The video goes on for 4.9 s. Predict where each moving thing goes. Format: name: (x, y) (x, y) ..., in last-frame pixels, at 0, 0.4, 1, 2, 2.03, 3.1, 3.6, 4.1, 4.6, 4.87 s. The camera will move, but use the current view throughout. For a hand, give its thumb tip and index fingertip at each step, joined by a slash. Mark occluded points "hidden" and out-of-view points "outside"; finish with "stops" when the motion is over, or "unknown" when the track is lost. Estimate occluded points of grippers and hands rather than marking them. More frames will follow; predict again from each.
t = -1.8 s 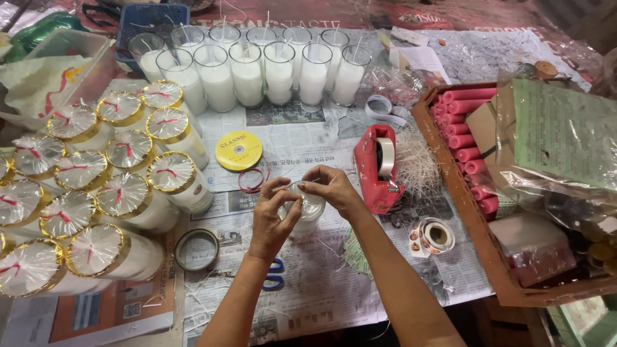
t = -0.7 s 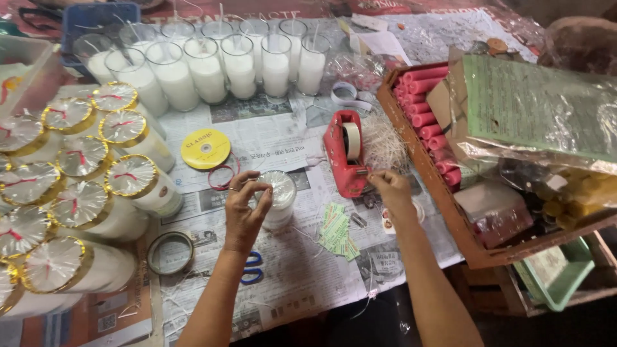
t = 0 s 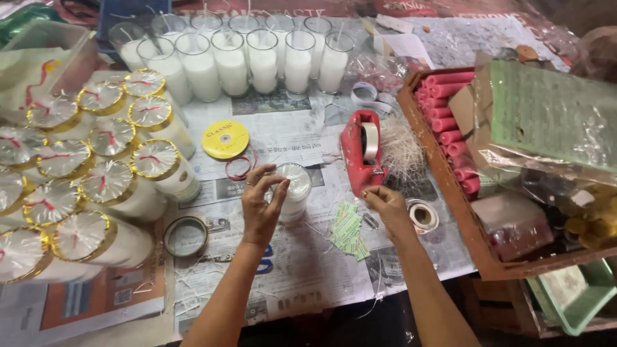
piece of clear tape: (363, 194) (293, 177) (287, 175) hidden hidden hidden hidden hidden hidden hidden
left hand: (287, 181)/(286, 179) (262, 186)/(269, 166) (296, 186)/(280, 165) (274, 215)/(252, 210) (274, 220)/(266, 216) (293, 204)/(279, 164) (259, 175)/(229, 135) (291, 178)/(288, 178) (298, 167)/(291, 164) (304, 163)/(303, 165)
right hand: (363, 194)/(362, 191) (297, 179)/(294, 179) (293, 165)/(286, 176) (277, 167)/(272, 182) (278, 168)/(274, 183) (301, 203)/(308, 156) (322, 177)/(325, 151) (313, 192)/(315, 163) (264, 199)/(271, 165) (282, 180)/(288, 174)

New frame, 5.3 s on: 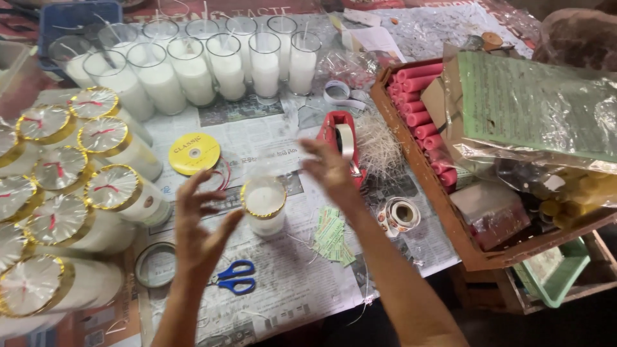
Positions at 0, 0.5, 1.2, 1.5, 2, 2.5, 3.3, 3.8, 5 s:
thin white string: hidden (369, 140) (401, 115) (421, 109) (283, 230) (269, 243) hidden hidden hidden
left hand: (242, 212)/(203, 171) (206, 280)/(191, 260) (201, 289)/(192, 274) (199, 292)/(193, 275) (279, 231)/(279, 226) (275, 227)/(273, 234) (271, 221)/(262, 168) (284, 209)/(271, 189) (283, 181)/(286, 177)
right hand: (297, 168)/(300, 140) (373, 146)/(365, 139) (402, 106)/(398, 104) (420, 110)/(415, 107) (280, 236)/(272, 238) (273, 262)/(266, 283) (282, 214)/(277, 181) (271, 190)/(269, 190) (274, 190)/(280, 191)

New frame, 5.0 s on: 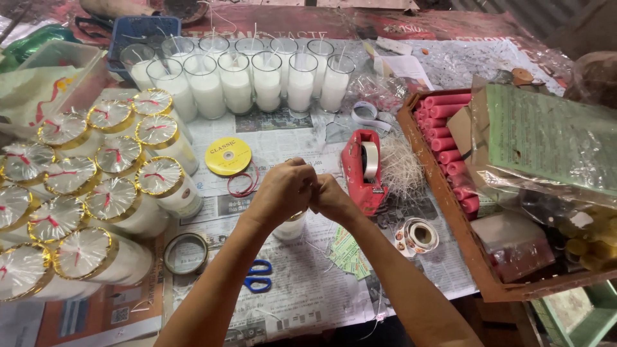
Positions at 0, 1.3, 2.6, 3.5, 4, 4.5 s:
cellophane-wrapped glass candle: (289, 218) (293, 213) (291, 212) (292, 210) (317, 209) (320, 241)
left hand: (309, 188)/(312, 184) (299, 194)/(301, 198) (297, 193)/(294, 197) (289, 192)/(292, 191) (319, 189)/(316, 196) (304, 180)/(320, 182)
right hand: (299, 195)/(304, 197) (300, 191)/(300, 182) (298, 180)/(297, 178) (311, 193)/(315, 198) (298, 231)/(298, 234) (310, 195)/(312, 165)

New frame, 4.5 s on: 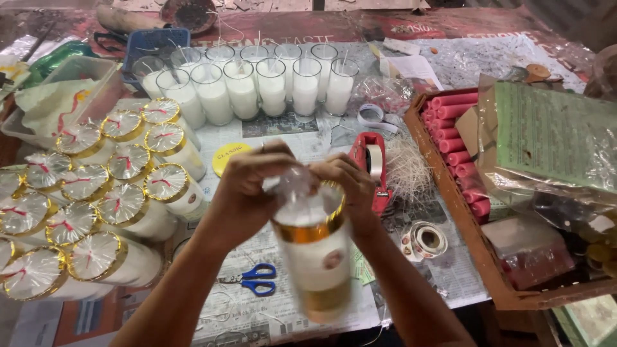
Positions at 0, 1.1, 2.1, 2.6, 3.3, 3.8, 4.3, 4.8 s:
cellophane-wrapped glass candle: (315, 246) (299, 220) (341, 215) (310, 257) (293, 218) (293, 216) (287, 219) (287, 219)
thin white string: hidden (303, 192) (308, 208) (311, 220) (294, 191) (301, 200) (290, 220) (287, 218)
left hand: (296, 186)/(310, 188) (297, 204)/(301, 210) (335, 197)/(350, 206) (319, 235)/(318, 248) (286, 202)/(294, 206) (285, 204)/(290, 203) (288, 208)/(284, 208) (292, 201)/(288, 201)
right hand: (308, 199)/(311, 169) (314, 177)/(311, 191) (306, 240)/(298, 241) (316, 219)/(314, 222) (306, 181)/(306, 194) (313, 179)/(310, 193) (307, 214)/(298, 224) (284, 224)/(280, 229)

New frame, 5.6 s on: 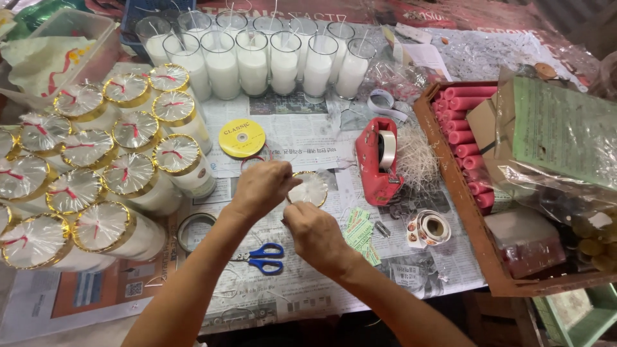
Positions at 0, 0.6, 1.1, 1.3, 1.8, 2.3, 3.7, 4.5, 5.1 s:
blue-handled scissors: (253, 258) (253, 258) (253, 258) (253, 258) (253, 258) (253, 258) (253, 258) (257, 255) (274, 269)
thin white string: (288, 198) (283, 184) (286, 176) (288, 178) (286, 181) (300, 185) (298, 194) (296, 173) (295, 175)
left hand: (297, 181)/(286, 182) (282, 188)/(283, 191) (285, 179)/(285, 179) (286, 181)/(288, 181) (281, 183)/(283, 185) (289, 210)/(291, 218) (300, 200)/(301, 208) (291, 173)/(283, 177) (292, 171)/(290, 175)
right hand: (287, 219)/(290, 226) (276, 172)/(279, 175) (284, 170)/(285, 176) (287, 174)/(286, 177) (289, 182)/(291, 182) (318, 162)/(320, 164) (322, 137)/(321, 133) (266, 267)/(261, 258) (265, 288)/(280, 269)

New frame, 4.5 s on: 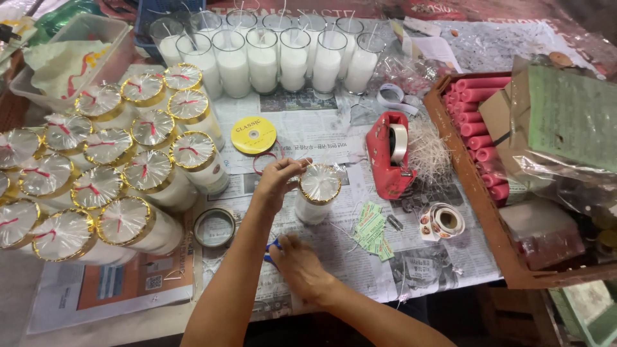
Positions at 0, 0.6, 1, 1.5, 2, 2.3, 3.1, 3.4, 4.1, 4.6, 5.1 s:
blue-handled scissors: (271, 251) (288, 264) (346, 247) (334, 205) (330, 207) (311, 256) (303, 246) stops
thin red ribbon: (265, 163) (265, 163) (265, 163) (265, 163) (265, 163) (265, 163) (278, 158) (274, 171) (274, 190) (326, 186) (327, 166)
thin white string: (308, 169) (308, 170) (307, 176) (311, 182) (295, 186) hidden hidden hidden hidden hidden hidden
left hand: (304, 169)/(295, 173) (304, 166)/(303, 170) (304, 177)/(303, 180) (308, 181)/(307, 181) (295, 183)/(293, 182) (246, 228)/(251, 199) (267, 160)/(271, 159) (265, 174)/(266, 173) (286, 213)/(299, 191) (320, 187)/(316, 180) (320, 187)/(326, 192)
right hand: (280, 262)/(275, 254) (280, 282)/(294, 264) (365, 262)/(344, 256) (349, 211)/(330, 213) (340, 219)/(330, 218) (322, 271)/(320, 255) (307, 289)/(313, 280) (284, 227)/(276, 216) (290, 214)/(286, 207) (343, 192)/(342, 193) (333, 165)/(331, 162)

